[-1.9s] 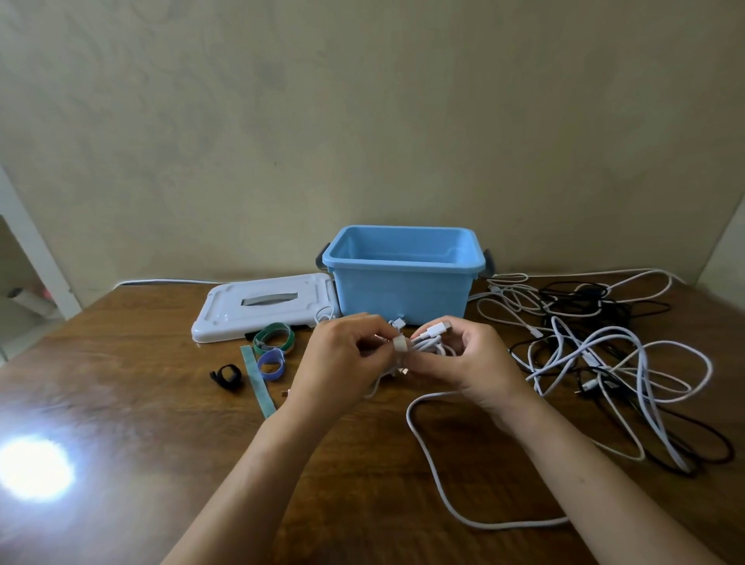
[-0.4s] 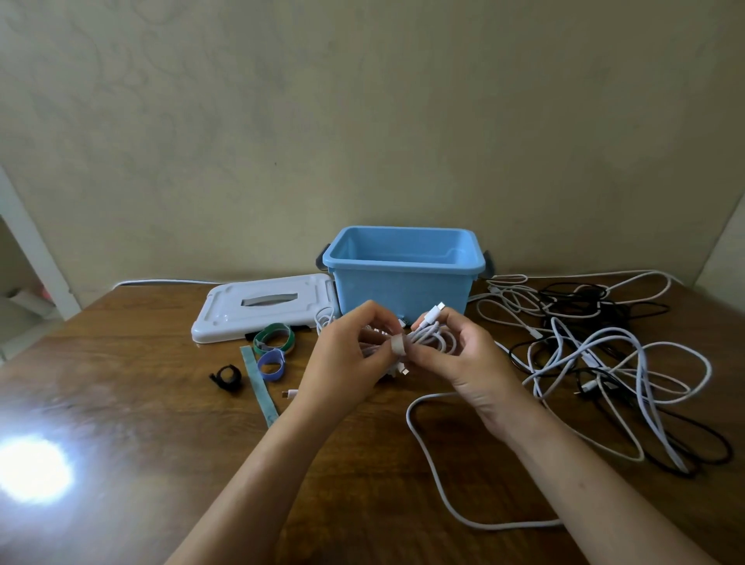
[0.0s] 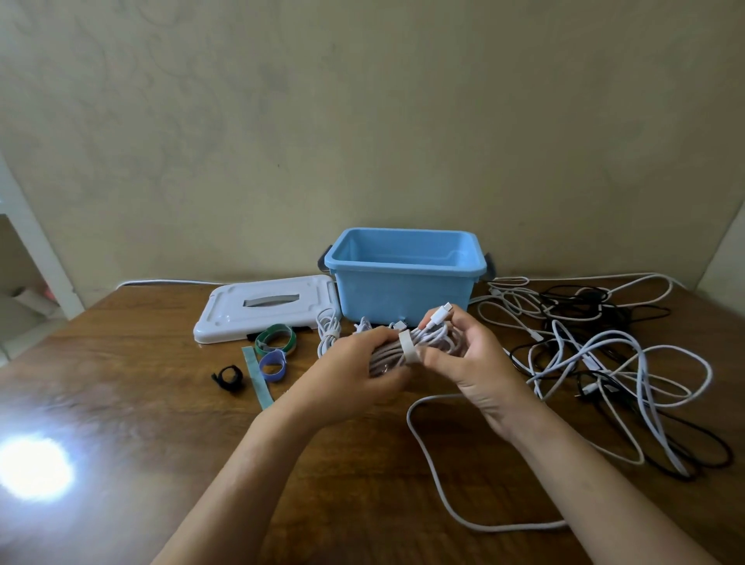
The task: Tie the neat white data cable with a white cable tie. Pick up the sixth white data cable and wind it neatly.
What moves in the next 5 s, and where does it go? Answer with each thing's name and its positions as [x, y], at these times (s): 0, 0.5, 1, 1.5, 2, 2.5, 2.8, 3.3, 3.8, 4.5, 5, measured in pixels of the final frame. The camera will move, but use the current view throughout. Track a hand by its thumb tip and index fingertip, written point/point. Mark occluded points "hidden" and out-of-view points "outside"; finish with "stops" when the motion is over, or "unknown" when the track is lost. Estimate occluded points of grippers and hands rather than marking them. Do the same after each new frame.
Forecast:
coiled white data cable with white tie: [410, 346] [402, 342] [413, 339] [417, 343] [406, 343] [405, 341] [417, 343] [422, 363] stops
long loose white data cable: [448, 506] [448, 506] [448, 506] [448, 506] [448, 506] [448, 506] [448, 506] [448, 506] [448, 506] [467, 400] [474, 339]
left hand: [411, 361]/[412, 348] [404, 363]/[399, 332] [404, 348]/[410, 335] [405, 334]/[405, 340] [408, 349]/[397, 343] [400, 339]/[393, 333] [382, 329]/[390, 324] [366, 331]/[380, 332] [368, 332]/[382, 334] [447, 386]/[451, 364] [438, 353]/[450, 372]
right hand: [412, 353]/[417, 329] [413, 367]/[426, 291] [411, 352]/[428, 298] [415, 345]/[426, 314] [418, 344]/[413, 312] [402, 347]/[417, 311] [419, 339]/[429, 312] [419, 347]/[424, 332] [417, 330]/[412, 322] [472, 404]/[472, 395] [502, 330]/[503, 327]

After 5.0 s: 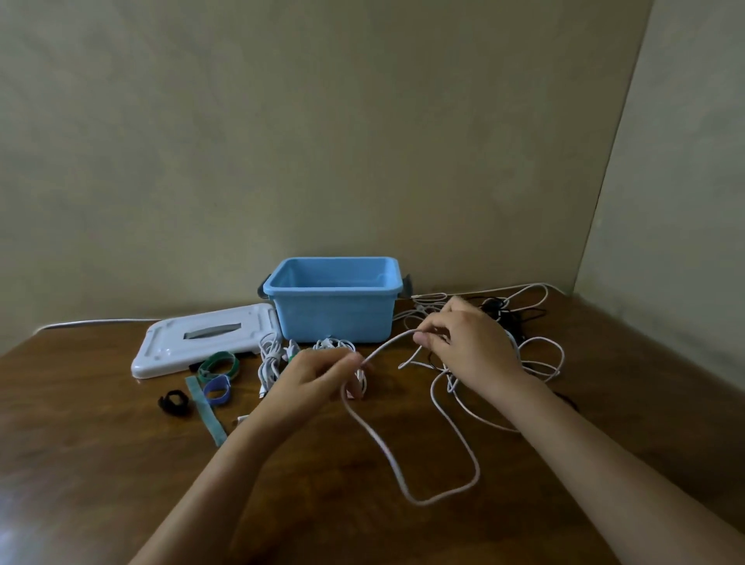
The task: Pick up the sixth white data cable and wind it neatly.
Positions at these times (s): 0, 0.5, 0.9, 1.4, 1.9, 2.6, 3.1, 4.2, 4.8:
long loose white data cable: [390, 343] [390, 357] [440, 394] [466, 353] [356, 307] [384, 328] [378, 294] [390, 354] [395, 390]
left hand: [362, 357]/[373, 371] [344, 347]/[357, 340] [363, 373]/[371, 360] [371, 372]/[381, 360] [377, 352]/[378, 329] [348, 350]/[358, 365] [355, 350]/[361, 338] [356, 355]/[361, 371] [338, 368]/[360, 381]
right hand: [413, 335]/[415, 332] [402, 329]/[394, 319] [445, 333]/[434, 306] [475, 335]/[468, 339] [367, 262]/[353, 283] [411, 403]/[412, 390] [443, 289]/[439, 323] [473, 323]/[469, 324] [443, 343]/[433, 333]

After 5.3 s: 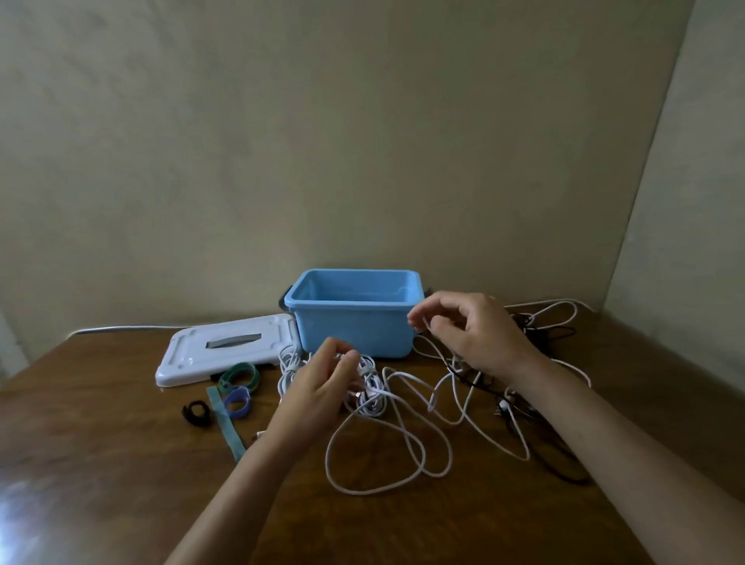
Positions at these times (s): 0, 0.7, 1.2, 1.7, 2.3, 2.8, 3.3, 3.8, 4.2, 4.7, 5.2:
long loose white data cable: [396, 402] [340, 334] [348, 447] [322, 392] [358, 412] [336, 411] [360, 425] [328, 431] [369, 419] [383, 417] [392, 428]
left hand: [357, 353]/[362, 360] [291, 325]/[293, 349] [341, 358]/[351, 361] [286, 330]/[312, 380] [297, 346]/[295, 367] [336, 357]/[342, 364] [333, 365]/[340, 380] [292, 338]/[300, 362] [312, 350]/[320, 384] [334, 363]/[334, 391] [308, 348]/[312, 375]
right hand: [434, 320]/[414, 316] [359, 346]/[361, 359] [330, 390]/[328, 395] [340, 399]/[333, 404] [364, 411]/[363, 411] [305, 357]/[312, 338] [315, 339]/[318, 345] [338, 438]/[337, 424] [351, 388]/[377, 389] [358, 366]/[389, 375] [371, 348]/[374, 370]

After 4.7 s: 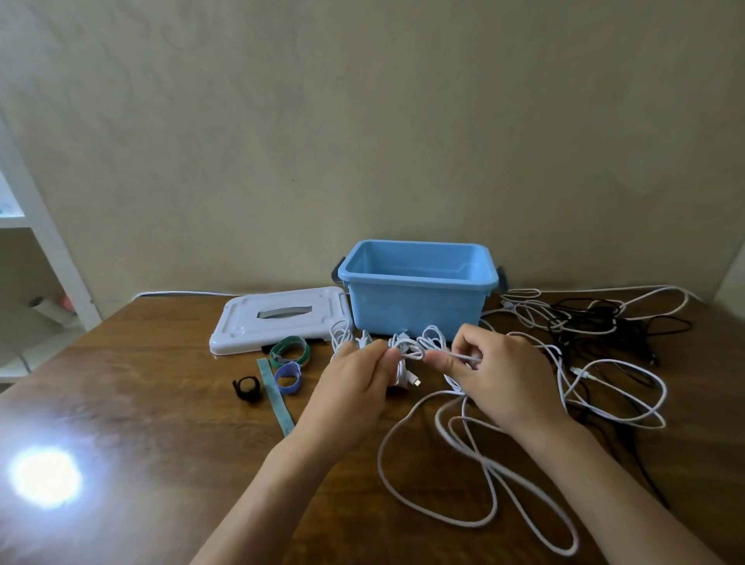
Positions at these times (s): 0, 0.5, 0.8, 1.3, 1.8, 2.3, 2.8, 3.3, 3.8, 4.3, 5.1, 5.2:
long loose white data cable: [452, 414] [463, 428] [400, 324] [403, 333] [385, 322] [368, 308] [360, 309] [400, 343] [387, 336] [379, 327] [380, 321] [383, 321]
left hand: [395, 347]/[395, 379] [367, 328]/[370, 358] [378, 330]/[383, 359] [400, 339]/[414, 367] [380, 326]/[386, 363] [360, 315]/[383, 346] [350, 309]/[355, 348] [395, 346]/[388, 375] [376, 334]/[371, 358] [368, 334]/[384, 359] [371, 321]/[386, 352] [375, 323]/[386, 358]
right hand: [424, 353]/[458, 365] [440, 333]/[442, 359] [424, 341]/[408, 354] [391, 378]/[397, 371] [382, 400]/[378, 399] [369, 411]/[372, 424] [432, 363]/[446, 376] [439, 342]/[474, 369] [442, 338]/[436, 360] [421, 346]/[411, 364] [380, 395]/[376, 395] [374, 396]/[370, 397]

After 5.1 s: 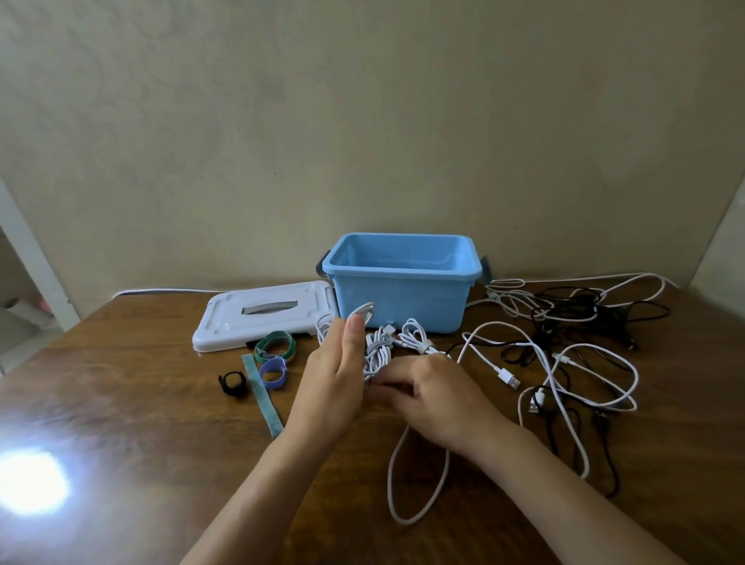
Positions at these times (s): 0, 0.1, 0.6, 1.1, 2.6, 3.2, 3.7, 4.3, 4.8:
long loose white data cable: [363, 312] [366, 313] [355, 305] [357, 314] [363, 323] [372, 321] [321, 296] [368, 311] [342, 304]
left hand: [354, 312]/[370, 344] [358, 314]/[370, 349] [354, 313]/[370, 342] [355, 314]/[359, 349] [361, 326]/[356, 353] [370, 322]/[376, 348] [329, 291]/[337, 327] [368, 312]/[379, 348] [345, 304]/[355, 338]
right hand: [365, 386]/[361, 386] [359, 388]/[356, 389] [355, 390]/[368, 425] [393, 364]/[411, 383] [427, 324]/[445, 360] [379, 357]/[376, 358] [385, 354]/[384, 365] [367, 400]/[407, 411] [409, 346]/[445, 360]

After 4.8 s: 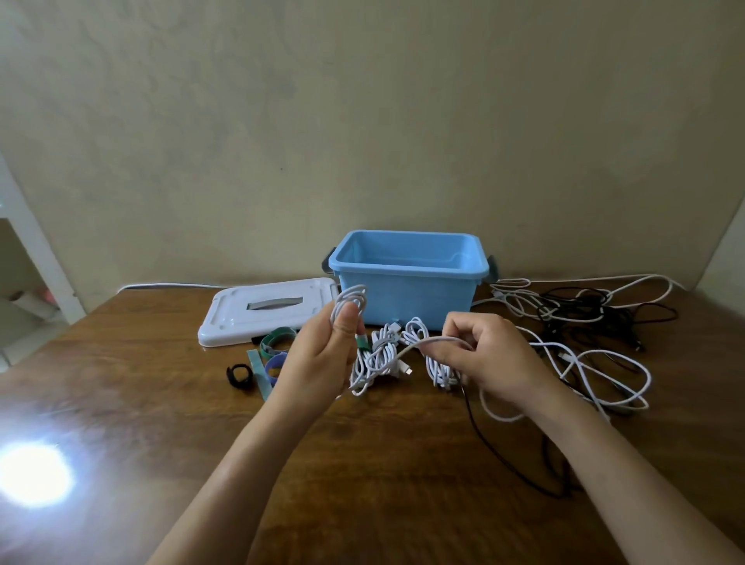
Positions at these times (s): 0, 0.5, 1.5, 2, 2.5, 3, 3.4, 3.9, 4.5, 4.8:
long loose white data cable: [350, 301] [364, 311] [366, 315] [356, 309] [340, 304] [358, 295] [353, 292] [359, 299] [367, 321] [376, 330]
left hand: [353, 301]/[363, 335] [365, 311]/[378, 340] [370, 316]/[369, 338] [375, 304]/[380, 324] [349, 303]/[362, 338] [370, 306]/[379, 313] [358, 296]/[380, 319] [364, 303]/[386, 325] [380, 325]/[387, 346] [373, 332]/[380, 359]
right hand: [416, 344]/[453, 359] [431, 323]/[447, 348] [420, 324]/[436, 352] [393, 346]/[384, 362] [385, 355]/[386, 367] [351, 384]/[370, 428] [352, 395]/[377, 433] [365, 398]/[398, 426] [410, 372]/[424, 375] [413, 344]/[418, 345]

